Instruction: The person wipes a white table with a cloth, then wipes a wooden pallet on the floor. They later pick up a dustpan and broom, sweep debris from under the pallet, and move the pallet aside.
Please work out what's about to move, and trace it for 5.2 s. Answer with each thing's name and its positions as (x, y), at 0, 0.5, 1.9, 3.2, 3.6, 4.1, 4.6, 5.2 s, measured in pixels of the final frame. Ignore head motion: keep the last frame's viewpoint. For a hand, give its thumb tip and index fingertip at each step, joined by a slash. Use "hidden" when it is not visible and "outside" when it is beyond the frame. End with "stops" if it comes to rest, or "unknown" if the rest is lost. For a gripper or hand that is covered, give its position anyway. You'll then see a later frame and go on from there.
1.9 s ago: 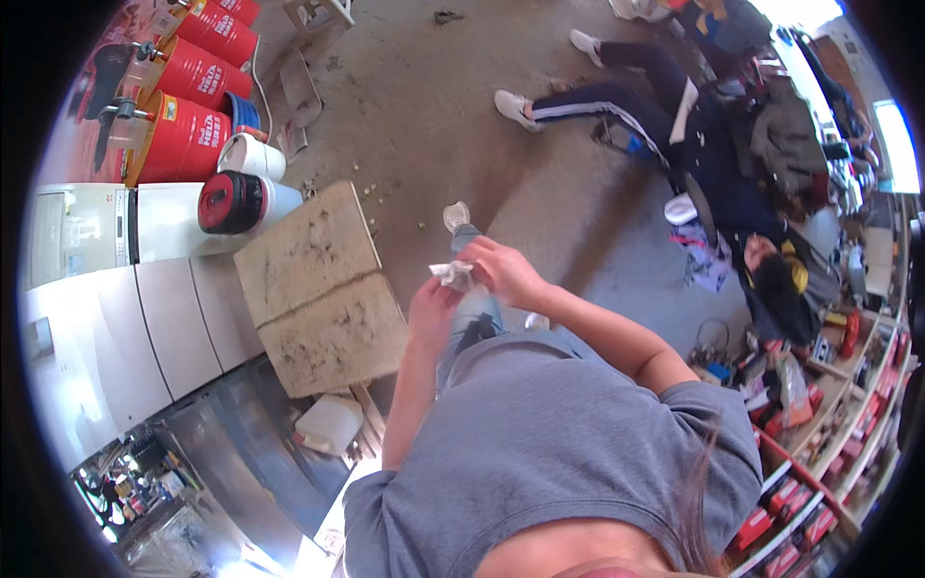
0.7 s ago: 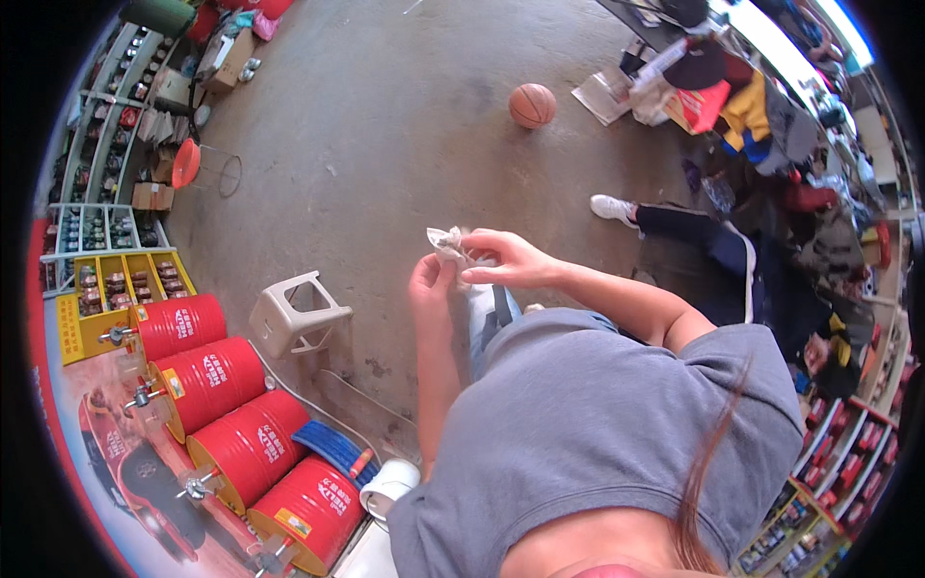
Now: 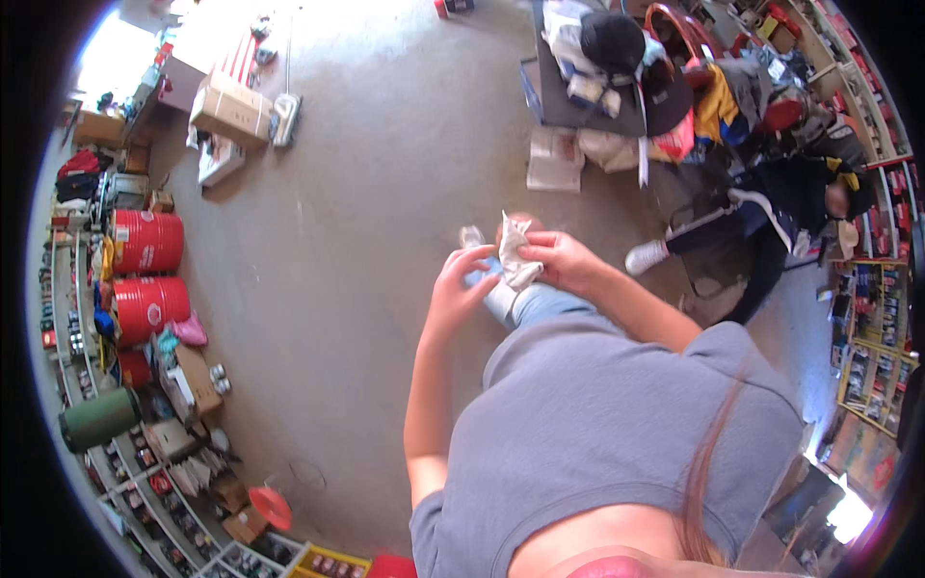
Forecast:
crumpled white cloth: (515, 251) (414, 54) outside outside outside outside outside outside
left hand: (484, 276)/(483, 263) (306, 64)/(303, 67) outside outside outside outside outside outside
right hand: (523, 250)/(505, 247) (416, 50)/(412, 53) outside outside outside outside outside outside

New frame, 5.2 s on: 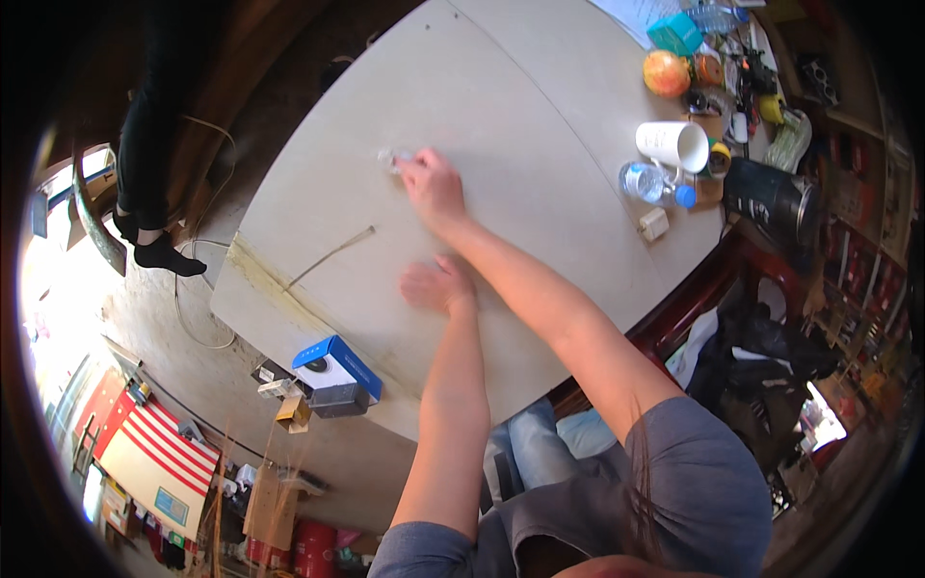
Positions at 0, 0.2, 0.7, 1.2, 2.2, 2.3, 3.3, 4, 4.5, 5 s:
crumpled white cloth: (393, 160) (529, 49) (323, 186) hidden hidden hidden hidden (480, 309) (480, 343) (500, 413)
blue and white box with dark grey device on top: (337, 376) (337, 376) (337, 376) (337, 376) (337, 376) (337, 376) (437, 316) hidden hidden hidden
left hand: (438, 256)/(421, 268) (443, 258)/(425, 270) (446, 255)/(424, 268) (441, 249)/(428, 261) (285, 366)/(271, 352) (274, 387)/(260, 376) (394, 275)/(422, 264) (371, 446)/(375, 438) (379, 467)/(383, 464) (409, 471)/(414, 467)
right hand: (412, 161)/(422, 164) (533, 62)/(532, 66) (338, 170)/(349, 165) (434, 122)/(432, 117) (468, 300)/(465, 295) (481, 270)/(480, 265) (533, 305)/(537, 299) (487, 337)/(491, 334) (487, 355)/(485, 348) (518, 402)/(513, 403)

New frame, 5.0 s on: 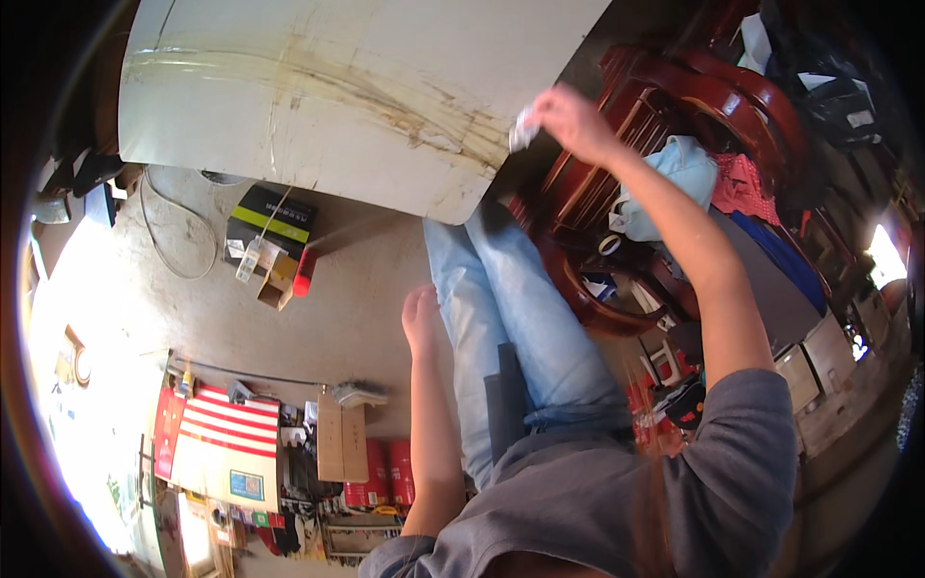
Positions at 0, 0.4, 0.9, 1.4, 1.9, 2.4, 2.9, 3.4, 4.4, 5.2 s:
crumpled white cloth: (522, 130) (545, 14) outside outside outside (506, 146) (274, 119) (230, 110) hidden (169, 202)
left hand: (424, 293)/(431, 287) (402, 305)/(409, 300) (368, 139)/(330, 128) (372, 128)/(319, 114) (369, 130)/(319, 113) (374, 112)/(323, 100) (307, 286)/(304, 286) (317, 293)/(319, 292) (297, 16)/outside (271, 179)/(265, 163)
right hand: (543, 104)/(536, 105) (573, 27)/(573, 28) outside outside outside (517, 160)/(514, 150) (283, 144)/(280, 130) (243, 128)/(233, 120) outside (169, 186)/(173, 184)

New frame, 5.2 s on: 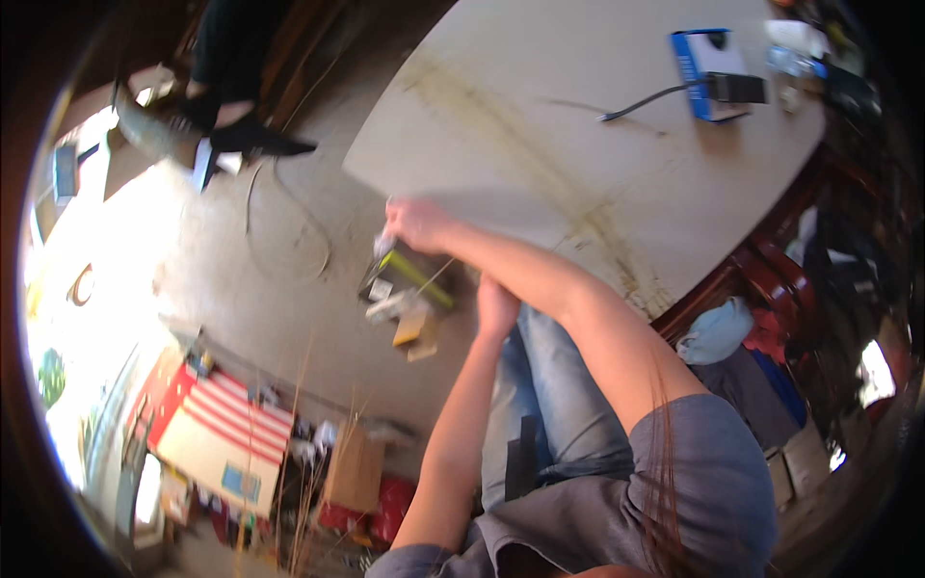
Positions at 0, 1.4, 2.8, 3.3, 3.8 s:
crumpled white cloth: (384, 243) hidden (361, 138) (577, 312) (579, 425)
left hand: (517, 280)/(513, 263) (480, 170)/(431, 149) (466, 406)/(463, 396) (433, 405)/(433, 396) (446, 411)/(448, 401)
right hand: (391, 226)/(394, 227) outside (376, 137)/(368, 133) (583, 313)/(579, 312) (578, 431)/(578, 423)

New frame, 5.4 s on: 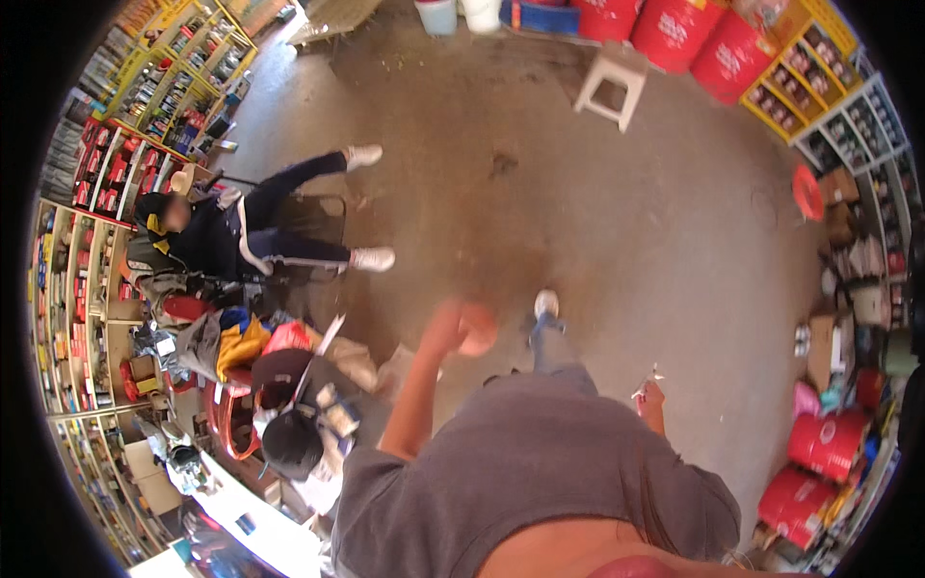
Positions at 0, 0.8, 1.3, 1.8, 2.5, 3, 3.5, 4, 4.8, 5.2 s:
crumpled white cloth: (650, 380) (541, 100) (462, 32) (377, 17) (373, 15) (354, 27) (357, 14) (336, 42) (336, 42) (356, 27)
left hand: (468, 331)/(463, 325) (301, 33)/(299, 27) unknown
right hand: (648, 381)/(647, 380) (541, 100)/(541, 101) (460, 31)/(463, 34) (378, 18)/(380, 20) (376, 14)/(376, 14) (361, 25)/(359, 25) (362, 13)/(361, 13) (342, 39)/(340, 39) (343, 36)/(342, 38) (361, 23)/(363, 25)

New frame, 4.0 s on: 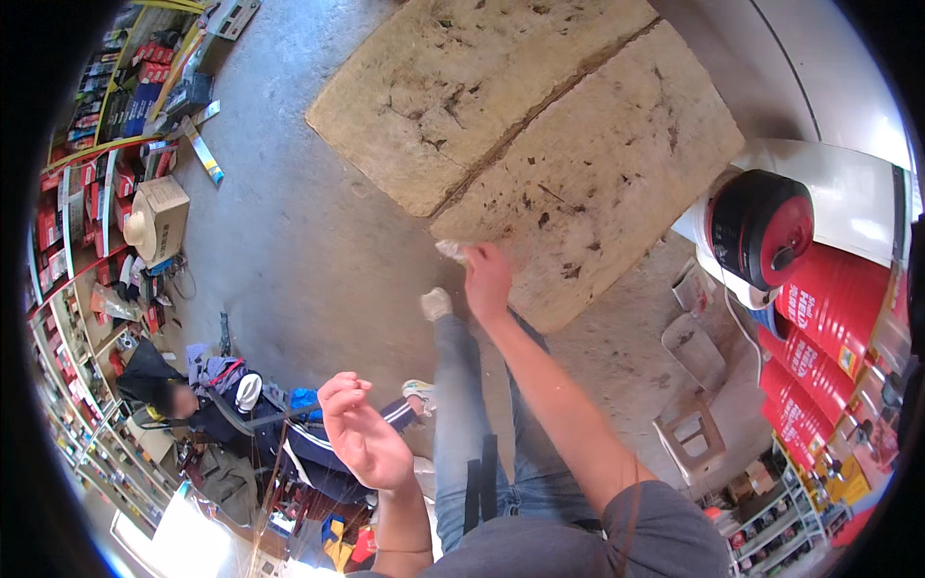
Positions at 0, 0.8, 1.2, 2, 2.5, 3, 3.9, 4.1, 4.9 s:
crumpled white cloth: (452, 251) (450, 257) (531, 174) (555, 224) (533, 192) (532, 193) (507, 227) (486, 212) (587, 268)
left hand: (358, 437)/(360, 394) (346, 382)/(350, 373) (385, 362)/(389, 359) (455, 271)/(456, 269) (437, 242)/(426, 243) (442, 246)/(439, 245) (450, 247)/(447, 253) (450, 244)/(448, 249) (446, 245)/(444, 246)
right hand: (471, 259)/(466, 249) (478, 256)/(474, 250) (550, 189)/(550, 184) (563, 232)/(567, 224) (546, 220)/(550, 201) (547, 222)/(549, 202) (520, 231)/(521, 211) (504, 233)/(503, 211) (592, 269)/(587, 270)

